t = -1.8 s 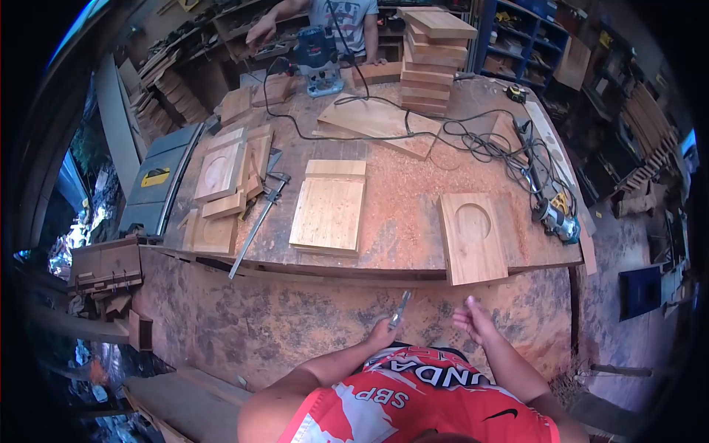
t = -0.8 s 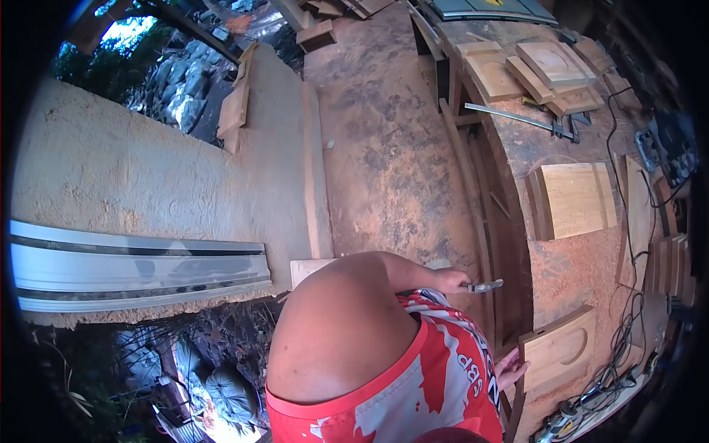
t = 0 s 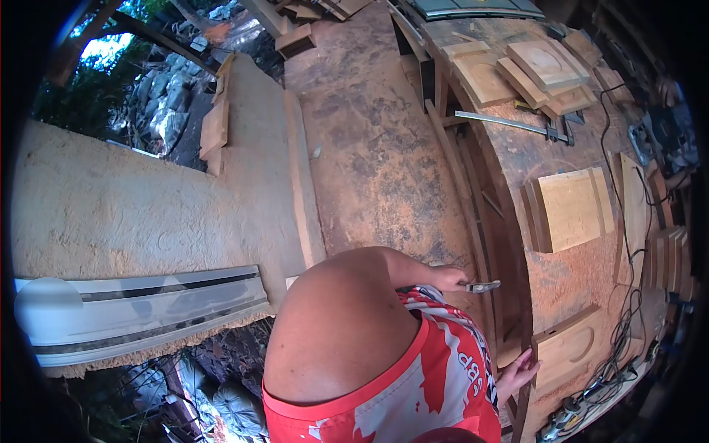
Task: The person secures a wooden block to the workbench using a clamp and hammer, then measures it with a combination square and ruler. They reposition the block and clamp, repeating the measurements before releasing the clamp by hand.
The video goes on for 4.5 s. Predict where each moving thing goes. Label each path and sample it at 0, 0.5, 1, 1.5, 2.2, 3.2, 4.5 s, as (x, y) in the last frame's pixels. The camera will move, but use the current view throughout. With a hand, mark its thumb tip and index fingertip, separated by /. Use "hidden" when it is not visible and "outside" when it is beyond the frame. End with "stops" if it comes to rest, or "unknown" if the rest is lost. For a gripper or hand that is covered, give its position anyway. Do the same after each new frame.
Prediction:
metal bar clamp: (481, 287) (473, 280) (463, 281) (465, 288) (482, 323) (486, 349) (498, 352)
left hand: (461, 288)/(461, 283) (451, 282)/(456, 278) (465, 286)/(457, 282) (461, 290)/(463, 288) (475, 315)/(475, 314) (494, 332)/(484, 326) (507, 327)/(502, 325)
right hand: (537, 359)/(532, 352) (541, 360)/(534, 352) (544, 359)/(536, 354) (544, 359)/(536, 355) (506, 333)/(497, 327) (507, 355)/(503, 357) (525, 359)/(522, 360)

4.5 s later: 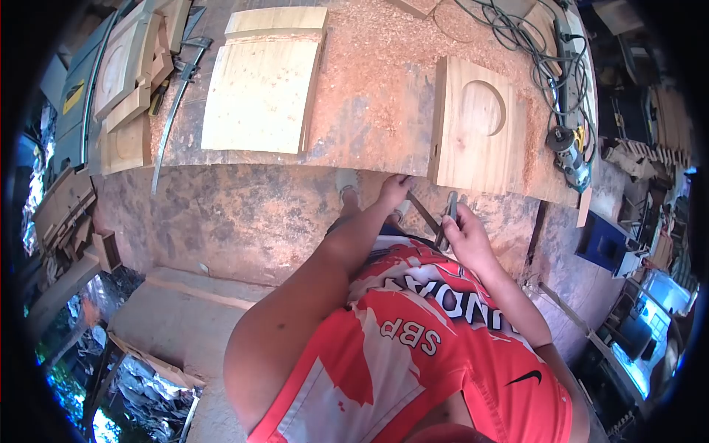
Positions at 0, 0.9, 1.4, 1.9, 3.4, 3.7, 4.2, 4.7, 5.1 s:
metal bar clamp: (429, 217) (448, 200) (450, 195) (451, 189) (441, 185) (443, 184) (443, 183) (400, 182) (367, 196)
left hand: (413, 175)/(410, 178) (410, 170)/(409, 157) (411, 165)/(410, 163) (418, 169)/(414, 162) (419, 175)/(420, 162) (419, 176)/(420, 163) (421, 174)/(422, 163) (410, 174)/(411, 169) (414, 175)/(414, 169)
right hand: (445, 215)/(445, 217) (459, 194)/(457, 194) (456, 191)/(456, 188) (457, 186)/(466, 169) (442, 186)/(454, 169) (445, 181)/(457, 169) (443, 187)/(460, 171) (439, 208)/(438, 203) (414, 184)/(408, 167)

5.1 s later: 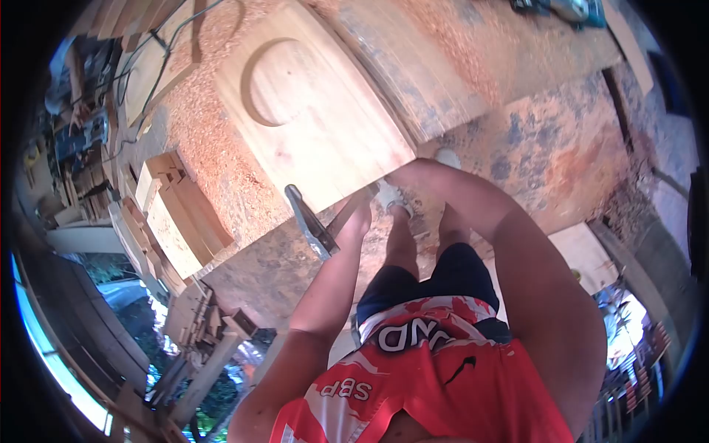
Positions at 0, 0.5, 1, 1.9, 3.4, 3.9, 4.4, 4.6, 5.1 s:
metal bar clamp: (321, 230) (306, 233) (310, 230) (328, 226) (321, 226) stops
right hand: (385, 173)/(364, 160) (368, 158)/(363, 146) unknown

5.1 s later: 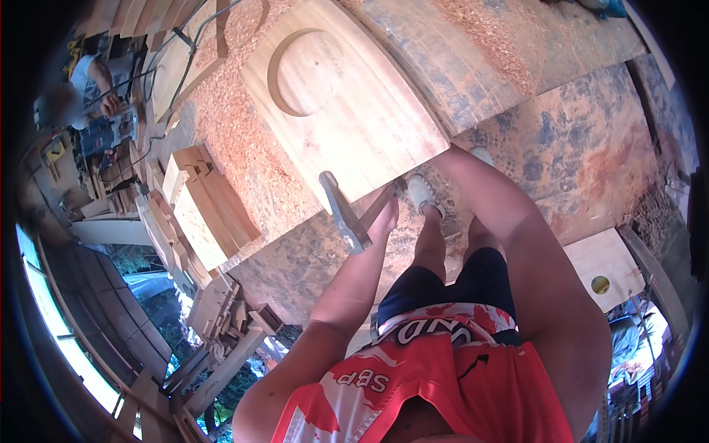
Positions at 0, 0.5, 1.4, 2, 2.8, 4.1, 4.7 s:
metal bar clamp: (351, 223) (354, 221) (352, 221) (364, 222) (363, 234) (338, 217) (338, 217)
left hand: (387, 171)/(385, 160) (386, 171)/(384, 165) (385, 173)/(381, 167) (383, 175)/(379, 160) (378, 183)/(378, 169) (263, 85)/(265, 83) (267, 86)/(264, 89)

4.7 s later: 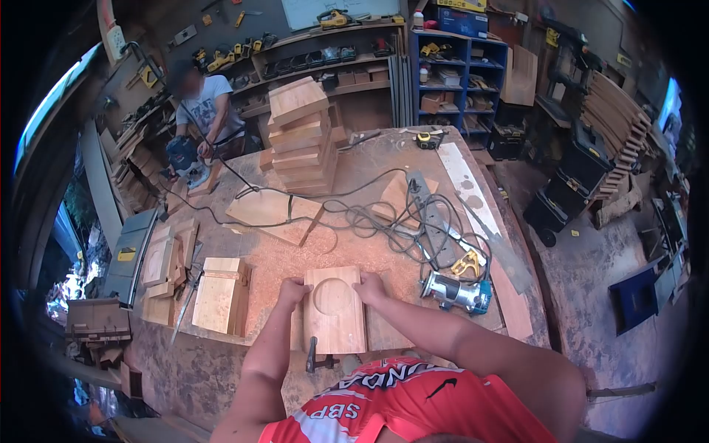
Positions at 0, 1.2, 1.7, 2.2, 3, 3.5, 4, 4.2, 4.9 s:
left hand: (312, 284)/(309, 282) (312, 284)/(314, 263) (316, 290)/(312, 275) (321, 288)/(317, 269) (324, 284)/(319, 271) (324, 285)/(318, 273) (323, 289)/(316, 266) (321, 290)/(312, 267) (330, 345)/(336, 315)
right hand: (354, 283)/(354, 276) (353, 280)/(357, 260) (352, 282)/(353, 265) (348, 286)/(356, 267) (350, 288)/(355, 270) (350, 288)/(355, 268) (345, 284)/(354, 262) (332, 283)/(334, 266) (325, 279)/(328, 266)

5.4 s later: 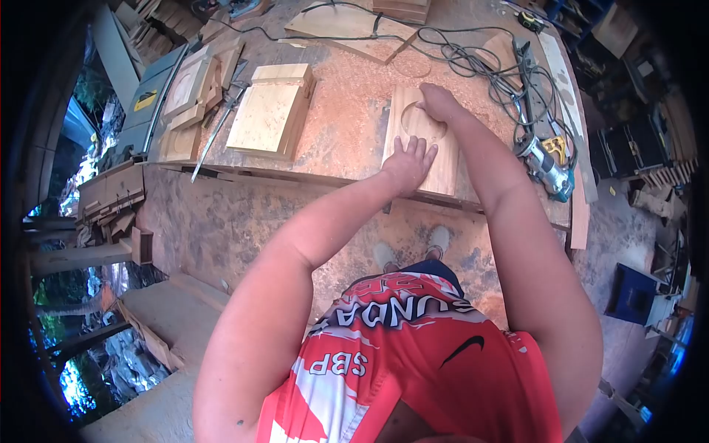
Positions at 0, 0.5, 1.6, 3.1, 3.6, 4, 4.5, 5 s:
left hand: (412, 179)/(433, 140) (410, 185)/(432, 141) (407, 109)/(403, 90) (409, 110)/(401, 90) (403, 92)/(396, 100) (402, 83)/(397, 98) (397, 75)/(397, 94) (396, 70)/(391, 94)
right hand: (417, 103)/(424, 90) (417, 101)/(423, 89) (417, 103)/(424, 88) (444, 112)/(460, 104) (442, 114)/(451, 106) (442, 114)/(449, 106) (450, 107)/(451, 103) (452, 114)/(453, 105)

